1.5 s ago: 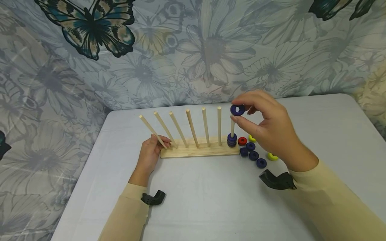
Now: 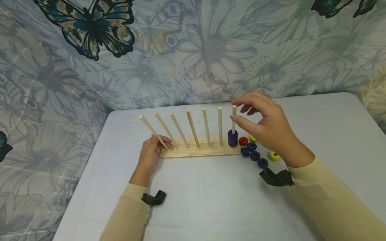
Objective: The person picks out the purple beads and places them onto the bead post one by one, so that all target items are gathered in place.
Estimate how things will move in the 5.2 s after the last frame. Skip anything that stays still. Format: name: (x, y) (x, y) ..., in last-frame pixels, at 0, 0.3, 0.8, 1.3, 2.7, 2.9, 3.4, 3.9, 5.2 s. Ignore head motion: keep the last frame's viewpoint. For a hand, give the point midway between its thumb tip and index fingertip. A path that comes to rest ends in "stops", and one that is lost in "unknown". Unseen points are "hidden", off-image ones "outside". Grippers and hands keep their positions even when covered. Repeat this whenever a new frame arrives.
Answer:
purple ring bead: (252, 147) (252, 147) (252, 147) (252, 147) (255, 148) (255, 146) (256, 142) (257, 138) (238, 112)
right hand: (239, 112) (241, 113) (252, 122) (268, 129) (258, 148) (258, 148) (261, 145) (261, 141) (241, 114)

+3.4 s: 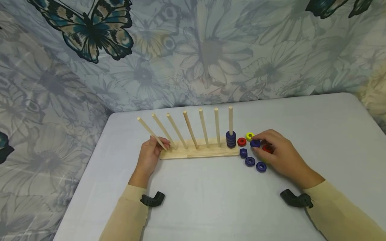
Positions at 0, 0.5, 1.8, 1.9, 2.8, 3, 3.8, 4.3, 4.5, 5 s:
purple ring bead: (255, 143) (256, 139) (234, 113) (232, 112) (231, 132) stops
right hand: (259, 146) (259, 142) (236, 115) (234, 114) (236, 111) (238, 113) (258, 129) (250, 147) (248, 152) (248, 152)

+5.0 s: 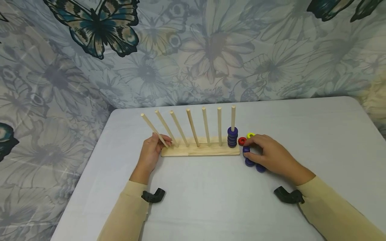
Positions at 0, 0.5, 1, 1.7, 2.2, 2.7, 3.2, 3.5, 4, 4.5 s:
purple ring bead: (246, 150) (247, 150) (253, 157) (251, 144) (249, 136) (249, 106) (239, 106) (241, 104) (241, 108) (238, 127)
right hand: (250, 152) (250, 149) (251, 156) (254, 141) (253, 136) (252, 110) (240, 110) (240, 110) (243, 108) (242, 111)

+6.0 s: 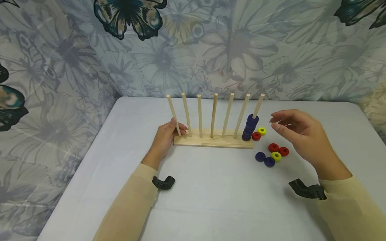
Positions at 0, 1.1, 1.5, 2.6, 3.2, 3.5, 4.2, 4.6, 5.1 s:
purple ring bead: (260, 157) (260, 157) (261, 154) (262, 146) (266, 141) (267, 139) (270, 138) (271, 136) (271, 134)
right hand: (279, 121) (268, 147) (267, 153) (268, 147) (273, 142) (274, 141) (277, 139) stops

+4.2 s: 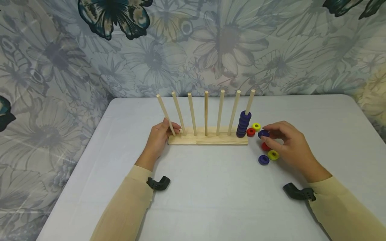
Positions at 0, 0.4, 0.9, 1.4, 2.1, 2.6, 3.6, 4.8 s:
purple ring bead: (264, 134) (265, 132) (264, 130) (264, 111) (257, 94) (253, 92) (247, 112) (247, 112)
right hand: (270, 135) (271, 135) (270, 133) (271, 114) (262, 95) (261, 93) (263, 117) (267, 155)

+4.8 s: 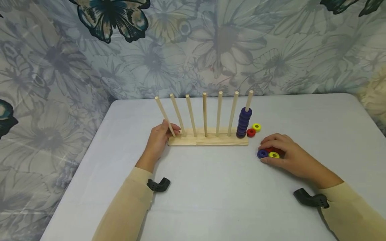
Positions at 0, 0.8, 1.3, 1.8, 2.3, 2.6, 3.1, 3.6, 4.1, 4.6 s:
purple ring bead: (262, 154) (265, 148) (271, 139) (273, 138) (273, 139) (275, 140) (277, 137) (279, 130) (273, 109) (262, 92)
right hand: (267, 156) (269, 150) (276, 142) (279, 142) (279, 143) (281, 144) (284, 143) (287, 136) (281, 114) (271, 97)

